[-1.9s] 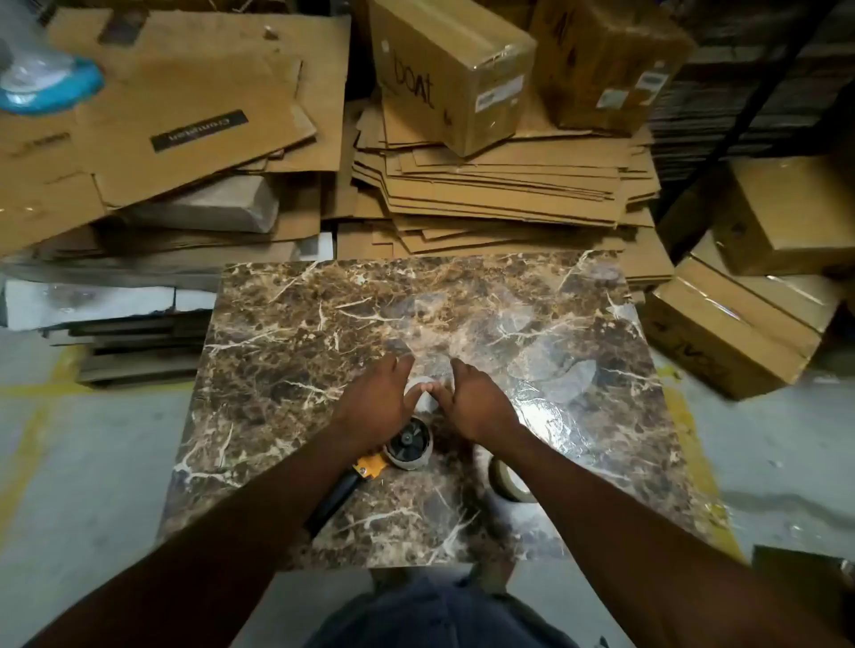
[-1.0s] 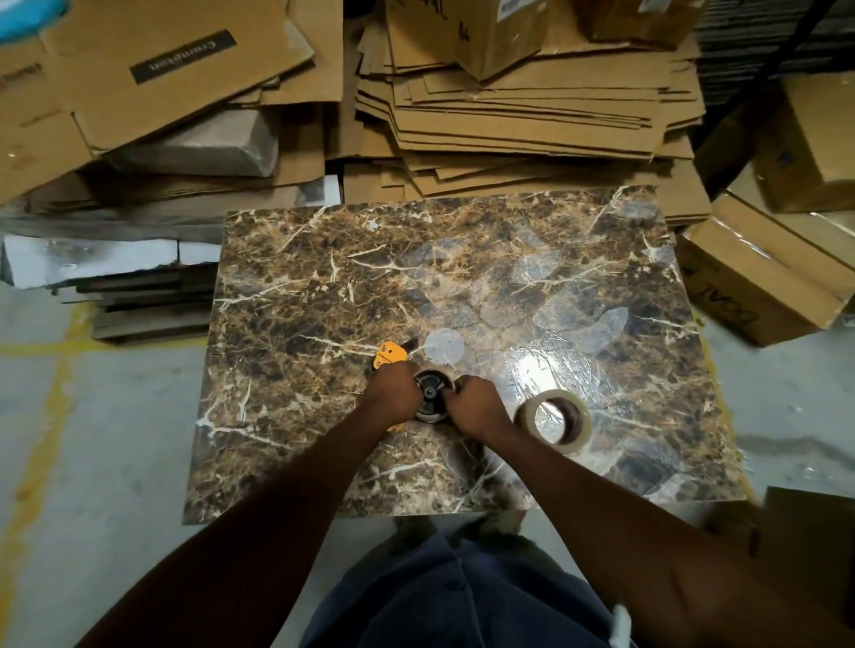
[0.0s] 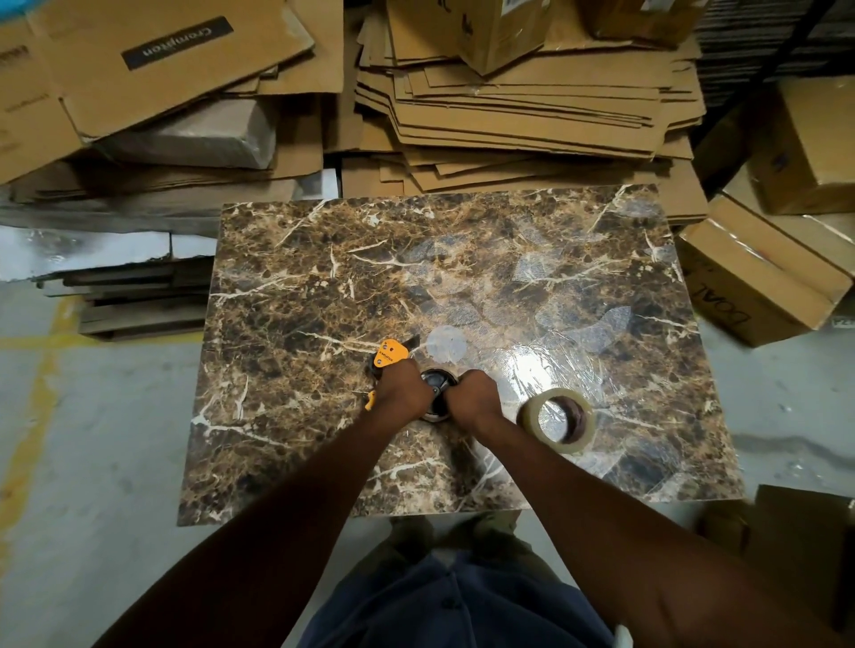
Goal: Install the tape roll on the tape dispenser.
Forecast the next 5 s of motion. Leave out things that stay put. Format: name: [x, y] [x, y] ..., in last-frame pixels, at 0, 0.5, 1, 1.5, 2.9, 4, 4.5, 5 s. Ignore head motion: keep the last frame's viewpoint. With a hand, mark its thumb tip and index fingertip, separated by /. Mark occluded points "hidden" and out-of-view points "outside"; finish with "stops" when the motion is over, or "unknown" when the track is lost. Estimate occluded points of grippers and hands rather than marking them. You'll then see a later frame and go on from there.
empty cardboard tape core: [438, 395] [439, 393] [436, 400] [436, 403] [435, 405] [500, 352] stops
left hand: [422, 387]/[418, 379] [421, 390]/[416, 381] [413, 393]/[406, 398] [417, 399]/[410, 415] [413, 397]/[404, 398] [484, 355]/[481, 358] [545, 385]/[532, 373] [547, 408]/[537, 408]
right hand: [451, 393]/[456, 397] [452, 394]/[456, 395] [449, 402]/[441, 396] [456, 404]/[462, 410] [448, 404]/[455, 401] [505, 363]/[518, 371] [548, 380]/[567, 381] [566, 397]/[583, 420]

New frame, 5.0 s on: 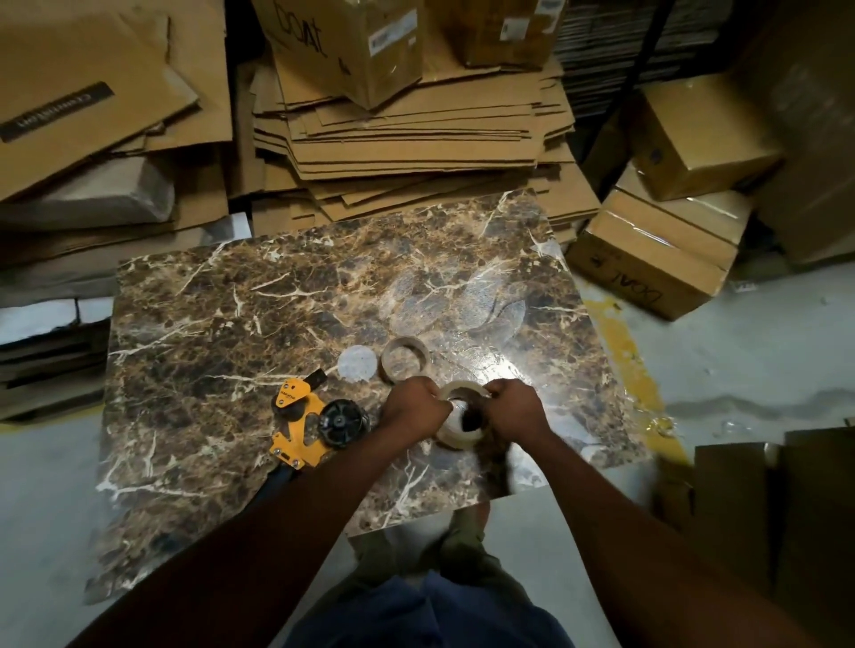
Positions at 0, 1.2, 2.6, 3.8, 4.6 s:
orange and black tape dispenser: [299, 434] [294, 445] [291, 450] [297, 448] [287, 443]
roll of clear packing tape: [462, 414] [331, 422] [329, 428] stops
left hand: [450, 407]/[441, 409] [309, 410]/[325, 404] [307, 438]/[322, 417] [300, 426]/[317, 405] [239, 406]/[251, 406]
right hand: [469, 393]/[487, 412] [347, 405]/[375, 414] [352, 422]/[364, 421] [361, 433]/[378, 429] [361, 414]/[368, 400]

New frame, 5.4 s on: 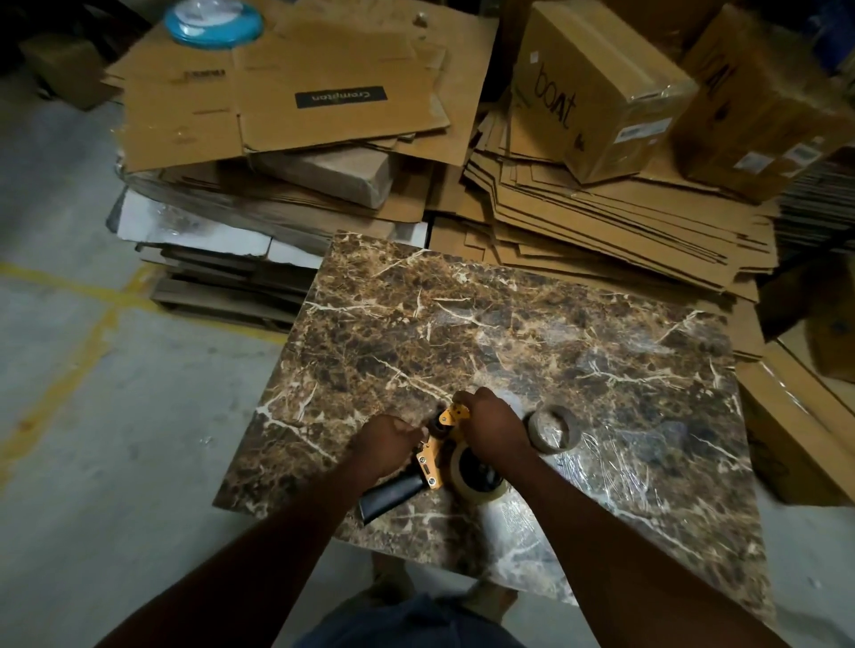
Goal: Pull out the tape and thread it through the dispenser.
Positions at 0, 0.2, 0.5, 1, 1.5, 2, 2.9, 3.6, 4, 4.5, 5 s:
orange and black tape dispenser: [430, 457] [432, 456] [436, 458] [444, 465] [448, 460] [448, 460] [444, 451] [435, 457] stops
left hand: [428, 430]/[410, 454] [425, 424]/[414, 448] [415, 426]/[413, 434] [447, 492]/[439, 470] [447, 455]/[439, 465] [450, 453]/[439, 461] [438, 458]/[432, 463] [431, 443]/[420, 457] [431, 447]/[419, 460] stops
right hand: [467, 419]/[455, 400] [465, 421]/[458, 398] [491, 460]/[496, 450] [499, 479]/[509, 501] [493, 480]/[504, 510] [492, 480]/[503, 512] [439, 472]/[446, 402] [445, 433]/[444, 402] [453, 432]/[443, 397] [472, 476]/[452, 409] [463, 475]/[459, 407]

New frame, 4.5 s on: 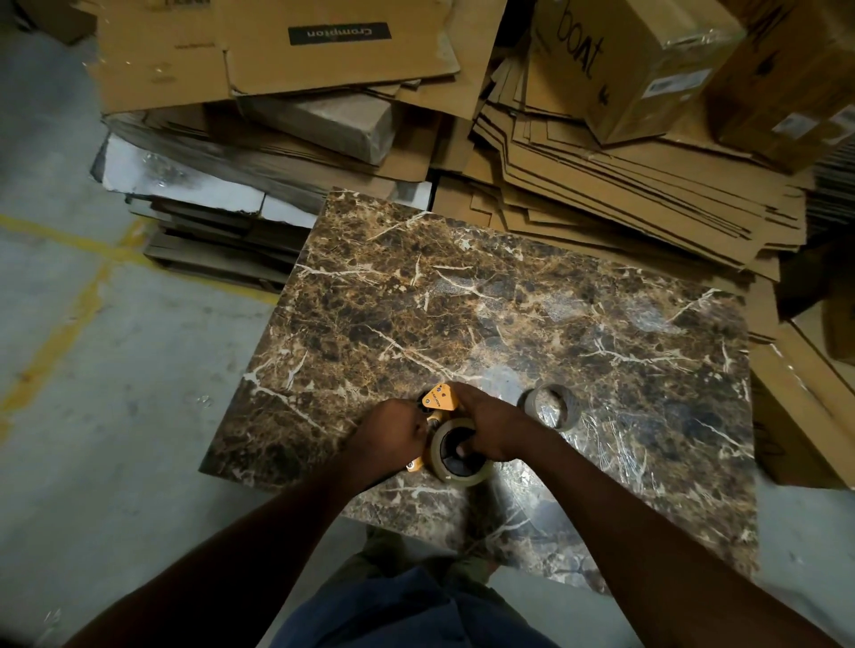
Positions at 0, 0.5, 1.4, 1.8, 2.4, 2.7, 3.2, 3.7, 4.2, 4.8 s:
left hand: [421, 423]/[410, 435] [419, 426]/[411, 438] [348, 384]/[349, 385] [394, 346]/[398, 347] [445, 373]/[453, 372] [456, 379]/[471, 359] [394, 362]/[379, 376] [396, 422]/[385, 415] [408, 420]/[407, 401] [423, 475]/[420, 421]
right hand: [463, 454]/[447, 384] [455, 452]/[454, 382] [455, 451]/[457, 380] [456, 451]/[455, 379] [458, 447]/[456, 384] [455, 449]/[456, 383] [456, 446]/[457, 379] stops

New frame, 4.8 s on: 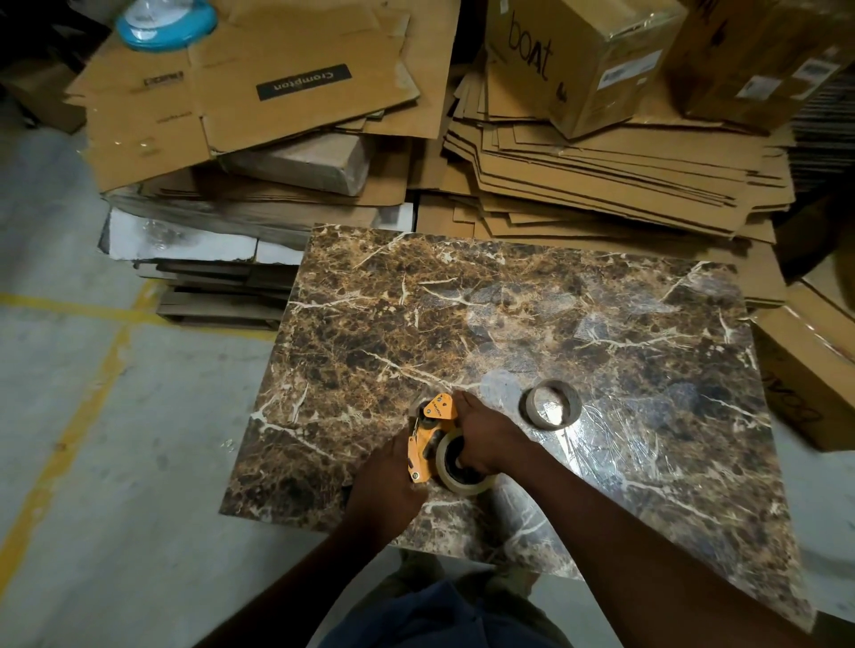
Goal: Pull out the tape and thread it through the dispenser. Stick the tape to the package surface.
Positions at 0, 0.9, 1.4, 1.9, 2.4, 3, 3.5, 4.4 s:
orange and black tape dispenser: [422, 449] [472, 352] [442, 319] [437, 330] [433, 351] [432, 369] [432, 369] [470, 415]
roll of clear packing tape: [465, 461] [524, 351] [481, 305] [469, 312] [448, 328] [430, 346] [426, 340] [457, 385]
left hand: [430, 489]/[422, 436] [455, 386]/[455, 362] [431, 257]/[450, 280] [410, 309]/[421, 308] [415, 320]/[423, 313] [382, 320]/[403, 311] [394, 343]/[405, 327] [424, 340]/[429, 356]
right hand: [463, 454]/[456, 385] [448, 387]/[441, 390] [433, 349]/[452, 338] [441, 361]/[464, 335] [432, 376]/[455, 364] [435, 396]/[446, 397] [437, 395]/[444, 401] [479, 448]/[485, 458]

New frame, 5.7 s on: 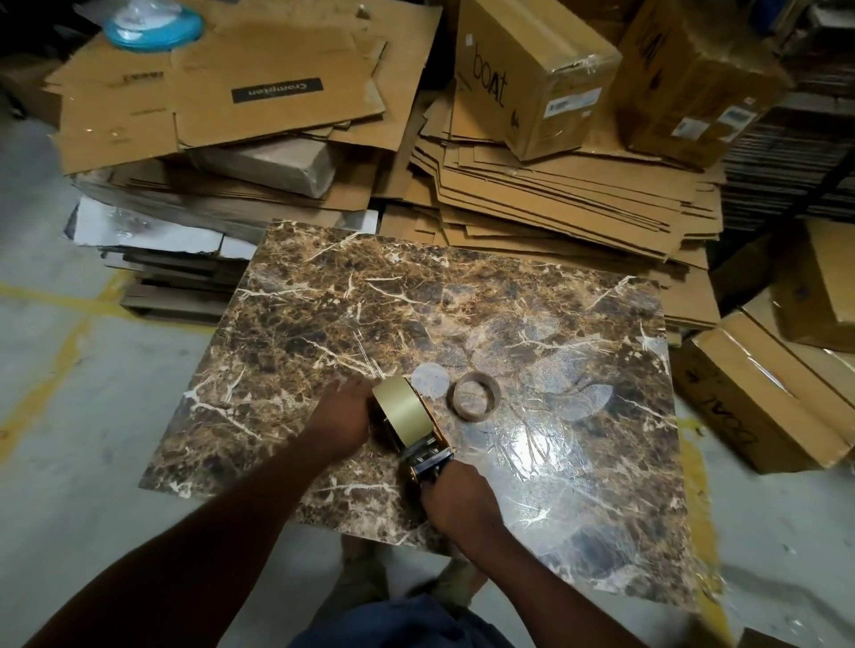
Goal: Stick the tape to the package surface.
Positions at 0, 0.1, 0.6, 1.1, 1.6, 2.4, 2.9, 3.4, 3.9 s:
orange and black tape dispenser: [415, 444] [416, 444] [424, 465] [420, 463] [444, 545] [461, 526] [451, 436] [420, 359] [386, 373]
roll of clear packing tape: [402, 412] [403, 412] [410, 432] [405, 429] [435, 518] [453, 491] [447, 382] [442, 320] [409, 340]
left hand: [364, 420]/[381, 391] [372, 426]/[387, 398] [383, 431]/[393, 391] [377, 432]/[392, 398] [375, 425]/[390, 392] [391, 470]/[400, 432] [380, 456]/[401, 426] [395, 441]/[406, 423] [362, 380]/[364, 382]
right hand: [429, 480]/[437, 483] [429, 480]/[438, 483] [438, 502]/[452, 500] [435, 493]/[445, 490] [480, 536]/[490, 552] [499, 510]/[507, 527] [465, 466]/[485, 474] [415, 375]/[439, 397] [388, 386]/[401, 419]

